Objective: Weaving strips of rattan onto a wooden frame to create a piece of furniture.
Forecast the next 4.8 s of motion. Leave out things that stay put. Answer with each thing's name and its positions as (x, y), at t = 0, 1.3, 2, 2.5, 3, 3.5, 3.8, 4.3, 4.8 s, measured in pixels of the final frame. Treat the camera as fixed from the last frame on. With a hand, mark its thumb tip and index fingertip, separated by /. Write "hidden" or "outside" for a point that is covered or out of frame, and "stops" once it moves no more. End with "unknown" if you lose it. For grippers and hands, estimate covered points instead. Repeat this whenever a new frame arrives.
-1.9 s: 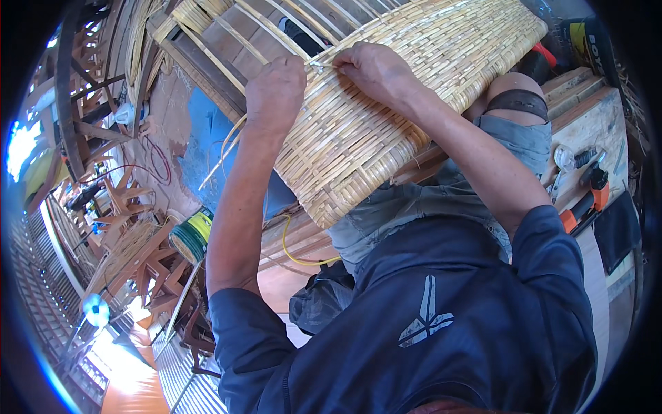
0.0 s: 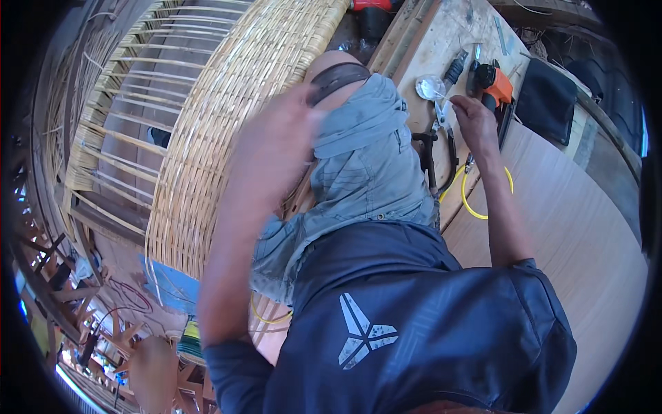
thin glue applicator stick: (443, 97) hidden (169, 172) (166, 173) (187, 135) (453, 60) hidden hidden hidden
left hand: (294, 119)/(290, 98) (192, 165)/(189, 162) (155, 190)/(154, 191) (152, 191)/(154, 194) (155, 196)/(154, 193) (166, 195)/(152, 181) (169, 184)/(155, 176) (176, 140)/(173, 131) (183, 134)/(178, 126)
right hand: (453, 103)/(452, 94) (372, 73)/(362, 58) (184, 164)/(178, 160) (179, 166)/(175, 160) (206, 126)/(201, 118) (455, 69)/(456, 59) (438, 68)/(436, 49) (203, 92)/(184, 98) (227, 54)/(213, 44)

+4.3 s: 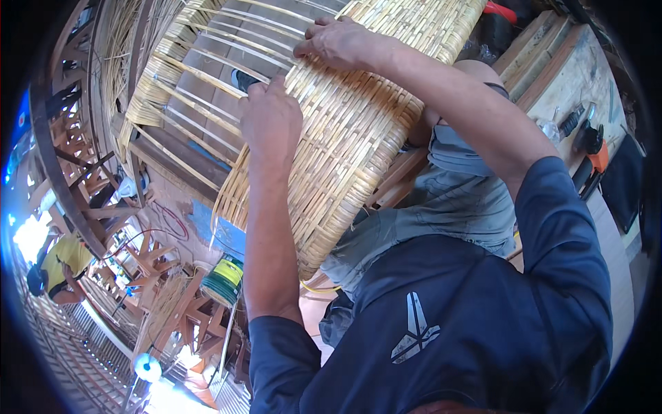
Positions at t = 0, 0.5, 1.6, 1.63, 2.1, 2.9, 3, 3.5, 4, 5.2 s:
metal snips with black handles: hidden hidden (556, 223) (571, 216) (504, 251) (335, 69) (332, 69) (324, 73) (558, 153) hidden
loose rattan weaving strips: (217, 212) (217, 212) (217, 212) (217, 212) (217, 212) (217, 212) (217, 212) (217, 212) (217, 212) (219, 247)
left hand: (283, 95)/(279, 83) (293, 91)/(286, 80) (289, 58)/(299, 45) (289, 58)/(301, 44) (303, 57)/(314, 48) (304, 50)/(308, 49) (305, 50)/(308, 49) (300, 49)/(300, 52) (290, 70)/(292, 66) (222, 207)/(223, 207)
right hand: (323, 50)/(297, 50) (365, 20)/(349, 5) (567, 208)/(572, 195) (573, 211)/(576, 199) (516, 264)/(489, 213) (341, 96)/(358, 68) (338, 93)/(354, 64) (329, 98)/(351, 75) (544, 141)/(552, 125) (249, 195)/(232, 183)

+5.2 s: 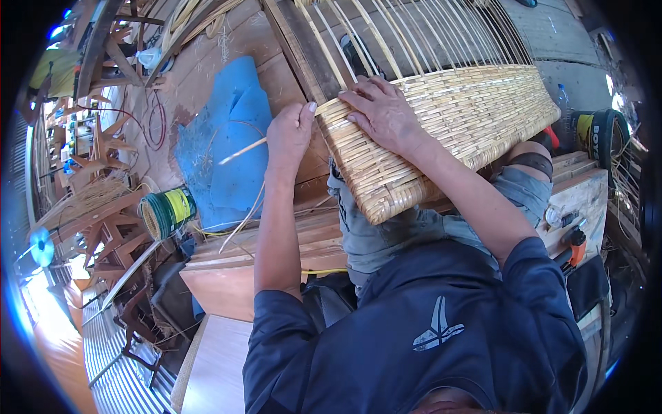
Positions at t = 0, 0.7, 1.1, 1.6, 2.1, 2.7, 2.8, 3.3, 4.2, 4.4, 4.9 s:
loose rattan weaving strips: (259, 144) (323, 104) (327, 102) (322, 105) (313, 109) (285, 124) (260, 138) (263, 145) (277, 130) (269, 138) (247, 143)
left hand: (313, 106)/(305, 110) (316, 111)/(312, 107) (319, 106)/(308, 112) (317, 107)/(306, 113) (310, 108)/(302, 110) (263, 106)/(266, 126) (232, 116)/(245, 139) (331, 142)/(328, 140) (277, 119)/(288, 120) (243, 143)/(253, 139) (221, 148)/(223, 141)
right hand: (354, 116)/(346, 94) (350, 118)/(344, 94) (349, 120)/(343, 97) (395, 133)/(394, 111) (453, 157)/(455, 142) (459, 152)/(460, 137) (463, 151)/(462, 136) (450, 128)/(449, 116) (334, 99)/(337, 95) (338, 98)/(338, 93) (340, 99)/(343, 92)

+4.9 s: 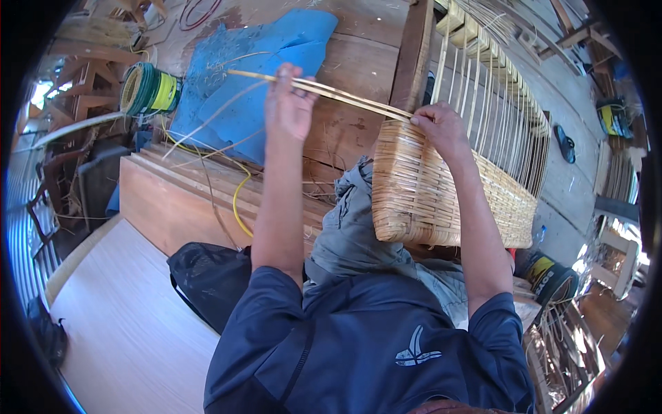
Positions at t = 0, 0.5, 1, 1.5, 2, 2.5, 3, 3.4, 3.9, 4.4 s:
loose rattan weaving strips: (310, 87) (331, 99) (337, 91) (334, 98) (325, 109) (326, 107) (337, 90) (343, 100) (317, 94) (326, 104)
left hand: (289, 71)/(291, 66) (378, 101)/(389, 106) (380, 93)/(392, 105) (377, 98)/(390, 110) (381, 108)/(383, 106) (380, 116)/(378, 133) (380, 102)/(383, 107) (391, 128)/(391, 101) (385, 116)/(390, 116) (383, 107)/(387, 112)
right hand: (414, 119)/(418, 116) (418, 118)/(420, 117) (417, 122)/(421, 120) (416, 121)/(420, 119) (416, 121)/(419, 119) (474, 135)/(479, 123) (471, 333)/(471, 331) (431, 319)/(433, 320) (439, 319)/(434, 318) (517, 306)/(518, 298)

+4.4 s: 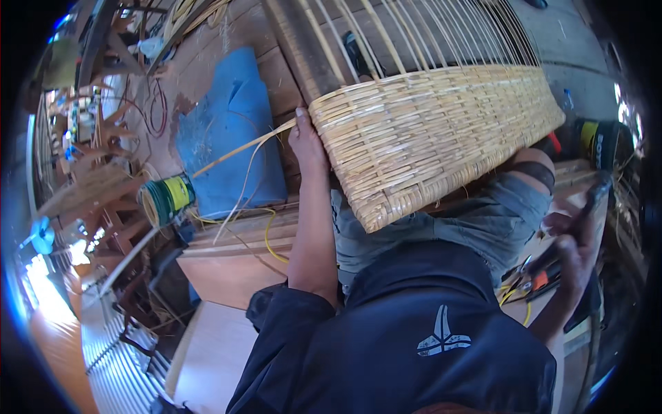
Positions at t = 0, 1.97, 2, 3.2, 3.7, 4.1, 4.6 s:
dark metal hammer: (586, 210) (371, 109) (371, 109) hidden (516, 247) stops
loose rattan weaving strips: (259, 141) (252, 141) (253, 140) (277, 134) (302, 136) (307, 128) (297, 121)
right hand: (562, 219)/(562, 205) (387, 150)/(386, 127) (385, 149)/(385, 127) (521, 279)/(520, 277) (571, 229)/(572, 227) (542, 241)/(539, 242) (540, 236)/(543, 239)

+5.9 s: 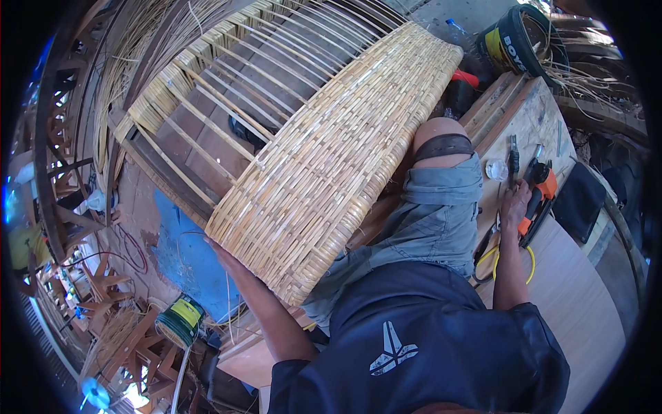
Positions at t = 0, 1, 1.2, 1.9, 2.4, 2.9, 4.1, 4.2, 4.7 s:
thin glue applicator stick: hidden hidden hidden hidden (504, 174) hidden (205, 202) (209, 202) (216, 201)
loose rattan weaving strips: (219, 261) (196, 255) (196, 255) (196, 255) (196, 255) (196, 255) (189, 282) stops
left hand: (206, 236)/(220, 217) (195, 255)/(211, 231) (204, 275)/(216, 257) (501, 193)/(497, 177) (501, 193)/(499, 181) (505, 185)/(506, 176) (207, 240)/(207, 237) (207, 241)/(206, 238) (210, 236)/(209, 232)
right hand: (512, 190)/(519, 181) (509, 184)/(510, 181) (520, 192)/(521, 184) (510, 180)/(507, 173) (515, 186)/(510, 179) (519, 185)/(517, 180) (190, 185)/(192, 187) (195, 185)/(197, 189) (207, 188)/(209, 193)

